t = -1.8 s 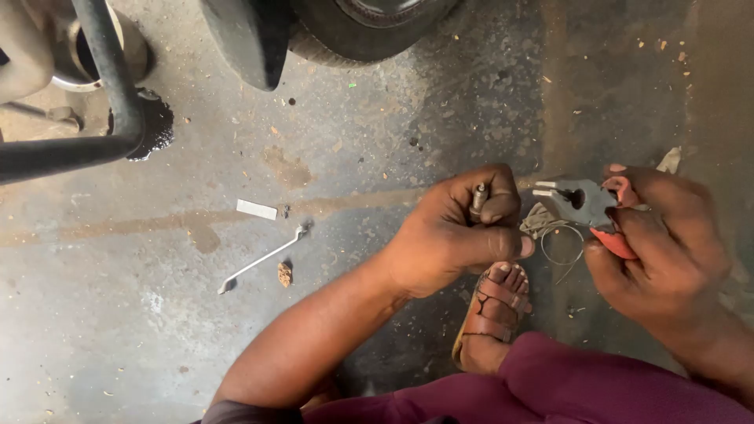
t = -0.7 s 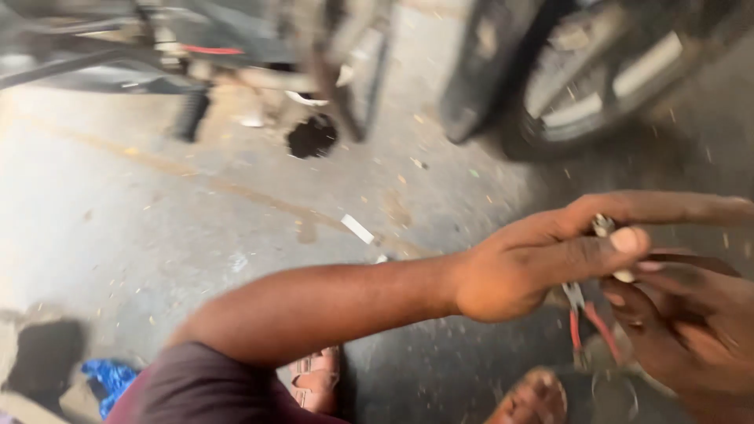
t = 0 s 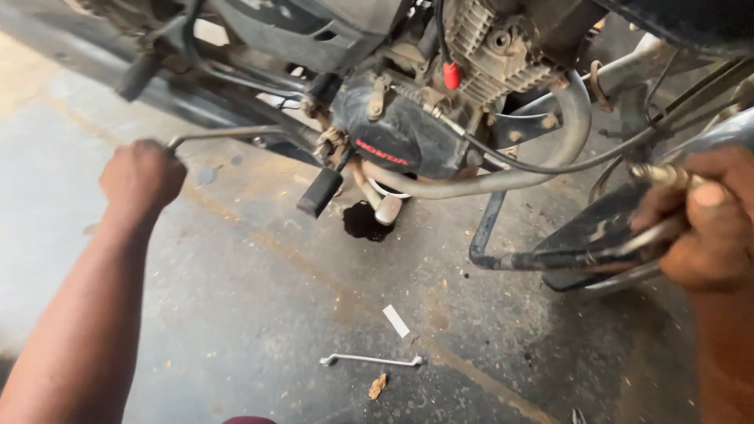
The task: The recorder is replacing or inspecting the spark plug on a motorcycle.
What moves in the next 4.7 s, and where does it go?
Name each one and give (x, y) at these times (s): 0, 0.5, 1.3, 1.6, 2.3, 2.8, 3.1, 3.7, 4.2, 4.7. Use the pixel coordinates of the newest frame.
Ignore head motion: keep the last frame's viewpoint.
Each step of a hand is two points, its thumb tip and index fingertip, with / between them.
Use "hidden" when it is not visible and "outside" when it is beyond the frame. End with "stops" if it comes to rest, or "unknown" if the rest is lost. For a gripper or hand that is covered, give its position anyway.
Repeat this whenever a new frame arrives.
spark plug: (667, 175) (585, 199) hidden hidden hidden hidden hidden (540, 150) (581, 69) (576, 54)
kick-start lever: (206, 134) (262, 170) (254, 165) (316, 194) (339, 209) (254, 154) (339, 207) (267, 141) (257, 143) (257, 143)
left hand: (170, 159)/(161, 162) (238, 192)/(232, 188) (238, 176)/(227, 175) (311, 234)/(324, 224) (305, 219)/(297, 216) (236, 173)/(230, 164) (337, 230)/(336, 224) (236, 152)/(236, 138) (338, 207)/(328, 157) (369, 180)/(355, 160)
right hand: (697, 179)/(666, 176) (605, 206)/(595, 183) (512, 133)/(518, 71) (528, 128)/(511, 64) (518, 128)/(516, 56) (544, 116)/(532, 59) (541, 122)/(525, 53) (545, 164)/(537, 145) (582, 77)/(592, 58) (509, 87)/(528, 31)

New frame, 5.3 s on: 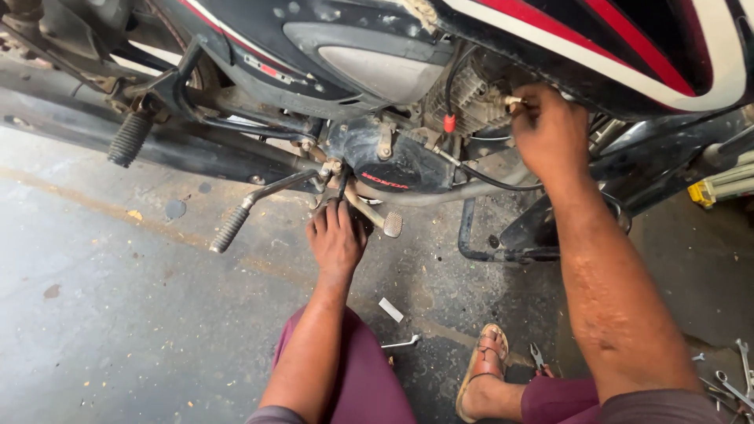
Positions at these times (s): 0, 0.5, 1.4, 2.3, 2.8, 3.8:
spark plug: (514, 102) (497, 92) (490, 84) (495, 87) (503, 87) (505, 89)
right hand: (515, 109)/(516, 97) (504, 98)/(502, 83) (489, 87)/(504, 77) (501, 94)/(506, 87) (506, 92)/(517, 82) (506, 95)/(517, 80)

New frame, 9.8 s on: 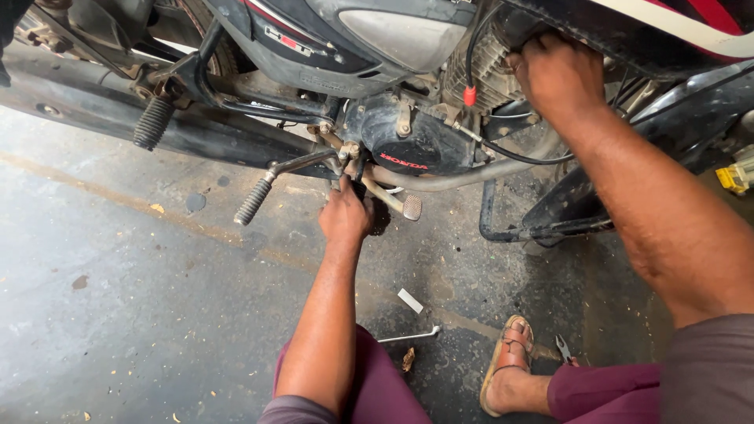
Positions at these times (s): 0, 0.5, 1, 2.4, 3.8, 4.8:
left hand: (368, 199)/(344, 175) (368, 200)/(345, 176) (370, 200)/(346, 176) (375, 199)/(355, 176) stops
right hand: (514, 61)/(529, 55) (517, 69)/(531, 61) (521, 76)/(526, 59) (529, 77)/(542, 69) (540, 96)/(545, 88) (529, 88)/(540, 79)

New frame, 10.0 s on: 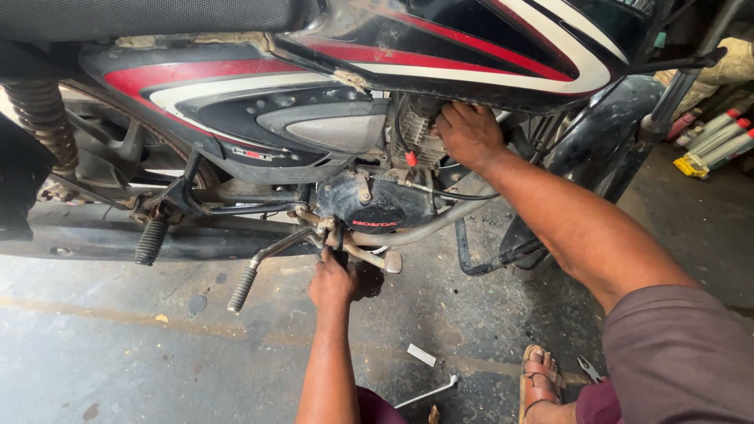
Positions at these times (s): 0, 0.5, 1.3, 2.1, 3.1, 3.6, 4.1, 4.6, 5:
silver double-ended ring spanner: (423, 396) (423, 396) (423, 396) (423, 396) (423, 396) (423, 396) (423, 396) (423, 396) (473, 308)
slim silver ring spanner: hidden hidden hidden outside outside outside (686, 326) (641, 313) (641, 313)
right hand: (433, 131)/(439, 121) (437, 129)/(433, 120) (436, 135)/(443, 130) (751, 413)/outside outside outside (621, 368)/(606, 347) (430, 404)/(426, 396) (468, 316)/(456, 310)

